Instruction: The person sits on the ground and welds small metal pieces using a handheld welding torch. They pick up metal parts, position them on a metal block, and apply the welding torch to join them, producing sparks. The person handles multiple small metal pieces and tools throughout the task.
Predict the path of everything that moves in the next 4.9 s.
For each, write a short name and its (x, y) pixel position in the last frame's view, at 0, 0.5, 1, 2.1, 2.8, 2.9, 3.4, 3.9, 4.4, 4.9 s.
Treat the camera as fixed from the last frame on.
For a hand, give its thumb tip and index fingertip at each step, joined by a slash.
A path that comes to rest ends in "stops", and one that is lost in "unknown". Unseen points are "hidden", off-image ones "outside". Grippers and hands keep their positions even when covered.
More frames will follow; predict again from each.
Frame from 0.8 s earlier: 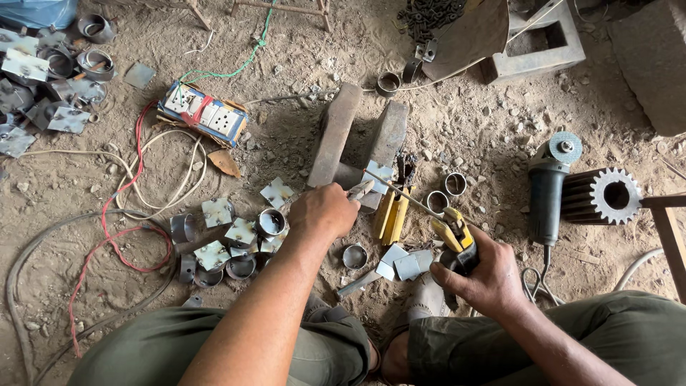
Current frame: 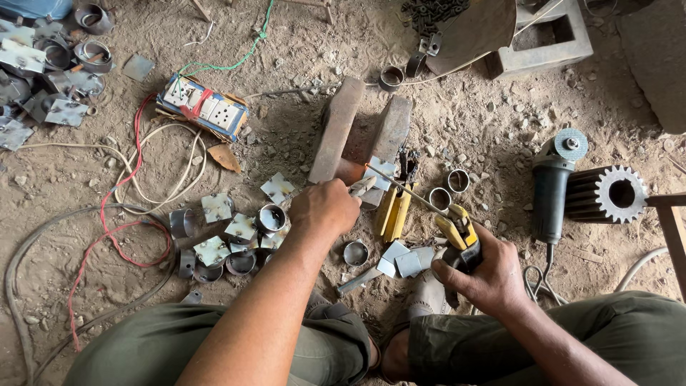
yellow and black welding electrode holder: (460, 237) (461, 239) (466, 239) (462, 239) (466, 242) (464, 242) (462, 242) (486, 247) (472, 281) (459, 282)
right hand: (434, 263)/(449, 215) (437, 266)/(452, 217) (437, 266)/(456, 237) (436, 267)/(451, 234) (438, 269)/(453, 236) (438, 269)/(452, 237) (435, 270)/(450, 241) (457, 274)/(474, 249) (457, 299)/(470, 262) (444, 301)/(459, 270)

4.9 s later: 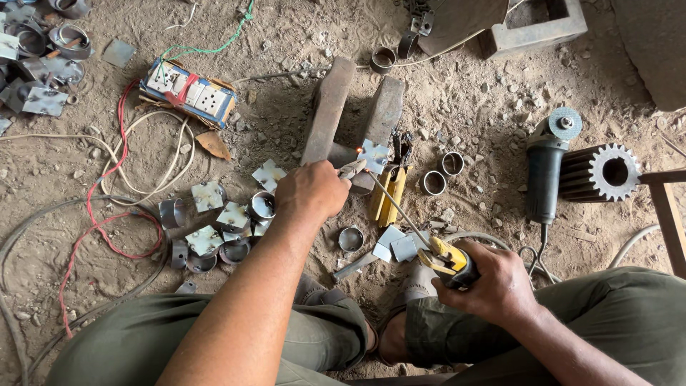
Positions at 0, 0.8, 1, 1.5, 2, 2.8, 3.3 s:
yellow and black welding electrode holder: (452, 263) (455, 257) (465, 255) (458, 257) (454, 255) (470, 180) (456, 189)
right hand: (437, 282)/(451, 251) (440, 278)/(452, 250) (447, 271)/(462, 236) (444, 279)/(455, 245) (443, 280)/(456, 258) (466, 211)/(480, 191) (463, 212)/(469, 192)

